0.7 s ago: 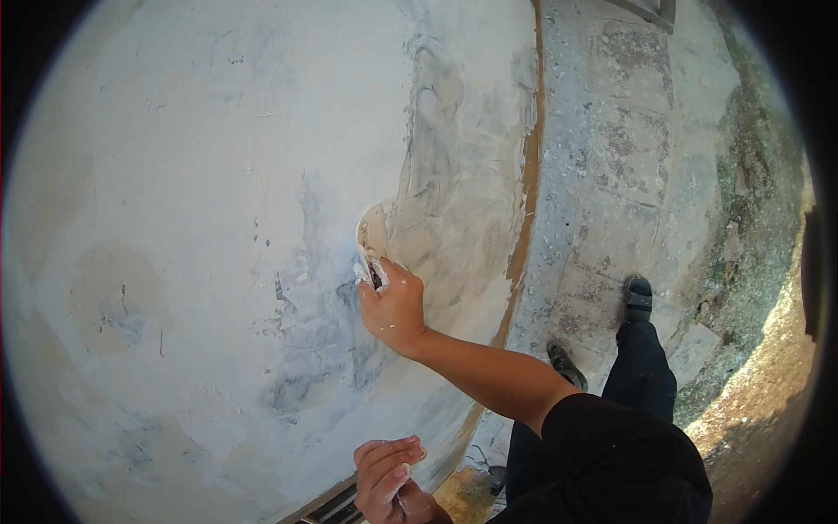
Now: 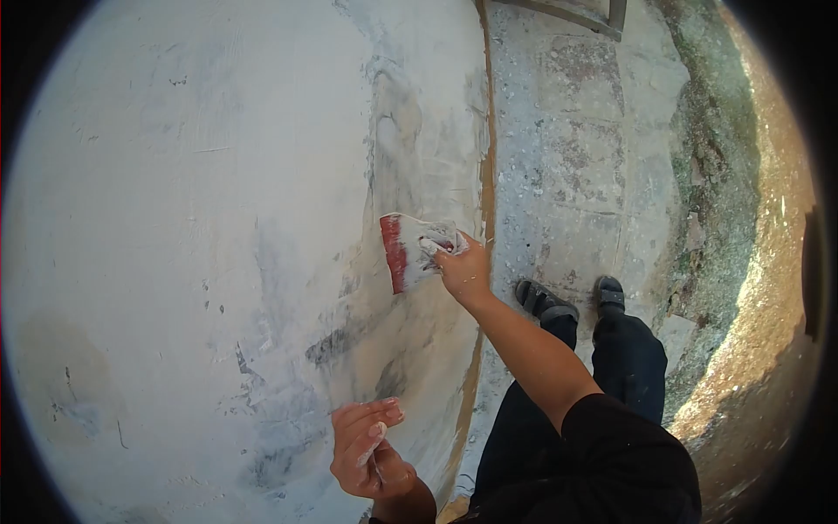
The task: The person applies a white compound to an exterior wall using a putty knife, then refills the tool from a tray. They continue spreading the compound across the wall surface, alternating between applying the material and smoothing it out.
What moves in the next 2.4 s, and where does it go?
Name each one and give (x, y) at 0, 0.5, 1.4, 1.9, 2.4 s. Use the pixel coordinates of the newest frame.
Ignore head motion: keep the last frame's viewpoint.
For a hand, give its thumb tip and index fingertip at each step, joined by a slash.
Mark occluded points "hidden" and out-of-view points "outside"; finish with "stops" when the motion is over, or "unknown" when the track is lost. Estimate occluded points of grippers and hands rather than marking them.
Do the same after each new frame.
red putty knife coated in white compound: (412, 250) (343, 335) (359, 332) (422, 271) (377, 288)
left hand: (381, 445)/(375, 419) (329, 486)/(315, 476) (363, 468)/(364, 466) (367, 459)/(370, 452) (339, 474)/(320, 434)
right hand: (434, 249)/(430, 236) (359, 369)/(360, 357) (389, 352)/(378, 332) (430, 288)/(430, 277) (405, 295)/(397, 278)

